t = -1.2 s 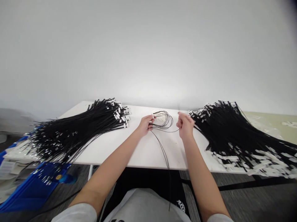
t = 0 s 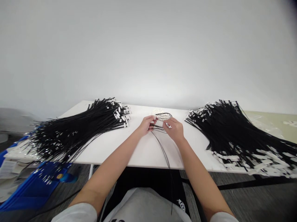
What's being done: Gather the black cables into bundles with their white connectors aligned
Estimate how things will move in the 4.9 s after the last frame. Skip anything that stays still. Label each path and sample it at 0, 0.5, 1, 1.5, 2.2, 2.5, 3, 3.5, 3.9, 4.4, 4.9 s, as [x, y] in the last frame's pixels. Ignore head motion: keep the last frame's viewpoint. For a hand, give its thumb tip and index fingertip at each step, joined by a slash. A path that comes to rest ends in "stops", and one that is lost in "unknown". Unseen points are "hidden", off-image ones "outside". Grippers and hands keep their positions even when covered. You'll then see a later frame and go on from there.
black cable bundle with white connector: [161, 122] [160, 125] [157, 112] [156, 112] [161, 121] [161, 121] [161, 121] [160, 123] [159, 127] stops
left hand: [156, 116]/[158, 119] [157, 117]/[159, 120] [146, 109]/[148, 112] [144, 110]/[147, 111] [152, 113]/[154, 116] [152, 113]/[154, 116] [152, 113]/[154, 116] [154, 115]/[155, 118] [158, 119]/[159, 122] stops
right hand: [165, 123]/[163, 124] [163, 123]/[161, 123] [165, 123]/[163, 119] [156, 130]/[154, 126] [178, 114]/[177, 110] [168, 119]/[168, 119] [168, 119]/[169, 120] [167, 120]/[166, 120] [163, 122]/[161, 123] [161, 123]/[161, 124] [161, 123]/[160, 125]

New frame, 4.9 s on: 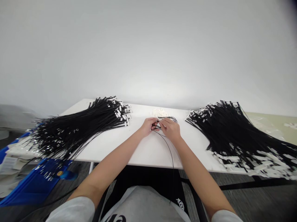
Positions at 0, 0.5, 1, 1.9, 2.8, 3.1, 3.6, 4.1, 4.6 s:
black cable bundle with white connector: [159, 126] [160, 125] [157, 112] [161, 118] [161, 118] [160, 119] [160, 125] [160, 124] [169, 121]
left hand: [158, 118]/[159, 121] [157, 117]/[158, 119] [145, 110]/[148, 112] [151, 112]/[153, 115] [152, 112]/[153, 115] [153, 113]/[155, 116] [157, 117]/[159, 120] [159, 117]/[159, 121] [157, 116]/[155, 119]
right hand: [162, 123]/[160, 125] [162, 122]/[160, 123] [157, 129]/[154, 126] [166, 120]/[165, 120] [168, 120]/[165, 120] [167, 121]/[164, 119] [163, 122]/[160, 122] [163, 121]/[164, 111] [201, 112]/[189, 110]

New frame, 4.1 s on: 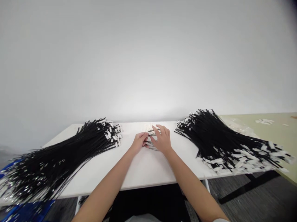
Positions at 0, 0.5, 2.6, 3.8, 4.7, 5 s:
black cable bundle with white connector: [150, 140] [158, 135] hidden hidden hidden hidden
black cable bundle with white connector: hidden hidden hidden [111, 100] [149, 158] [148, 160]
right hand: [153, 136]/[152, 127] [184, 123]/[174, 123] [147, 143]/[145, 144] [148, 140]/[146, 141] [149, 134]/[150, 137] [149, 137]/[149, 138]

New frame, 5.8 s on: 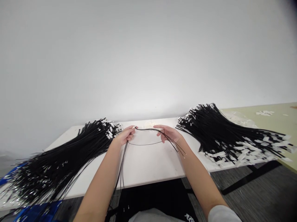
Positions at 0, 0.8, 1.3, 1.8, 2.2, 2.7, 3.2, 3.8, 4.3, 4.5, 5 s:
black cable bundle with white connector: [140, 134] [137, 136] [141, 159] [145, 163] [144, 164] [143, 165] [143, 165] [142, 165] [142, 161] stops
small white connector housing: hidden hidden [159, 131] [163, 131] [147, 136] [146, 135] [146, 135] [145, 134] stops
left hand: [137, 130]/[137, 129] [134, 129]/[135, 128] [141, 133]/[142, 133] [145, 137]/[146, 137] [148, 134]/[148, 137] [147, 131]/[147, 135] [147, 131]/[148, 135] [146, 130]/[147, 133] stops
right hand: [164, 127]/[155, 127] [181, 119]/[166, 121] [159, 133]/[158, 130] [159, 132]/[158, 130] [151, 136]/[150, 135] [149, 140]/[149, 141] [145, 142]/[146, 144] [151, 134]/[149, 135] [171, 120]/[167, 120] [176, 120]/[173, 121] [158, 127]/[156, 127]

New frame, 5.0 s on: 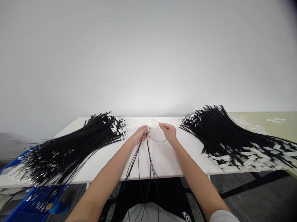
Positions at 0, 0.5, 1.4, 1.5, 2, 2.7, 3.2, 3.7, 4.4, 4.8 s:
right hand: [162, 124]/[160, 124] [158, 128]/[157, 130] [157, 130]/[155, 130] [156, 131]/[154, 131] [156, 131]/[155, 133] [150, 136]/[148, 138] [151, 136]/[147, 137] [152, 132]/[150, 133] [178, 118]/[178, 119] [174, 120]/[174, 122]

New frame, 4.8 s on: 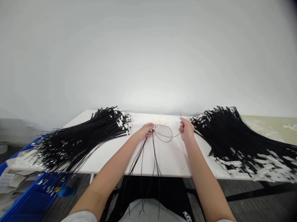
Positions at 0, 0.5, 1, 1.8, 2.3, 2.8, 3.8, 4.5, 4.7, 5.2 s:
right hand: [182, 118]/[182, 121] [163, 128]/[165, 132] [164, 128]/[164, 131] [162, 128]/[161, 128] [162, 128]/[160, 129] [162, 127]/[161, 125] [158, 131]/[154, 131] [160, 129]/[157, 128] [168, 123]/[166, 123] [191, 116]/[189, 114]

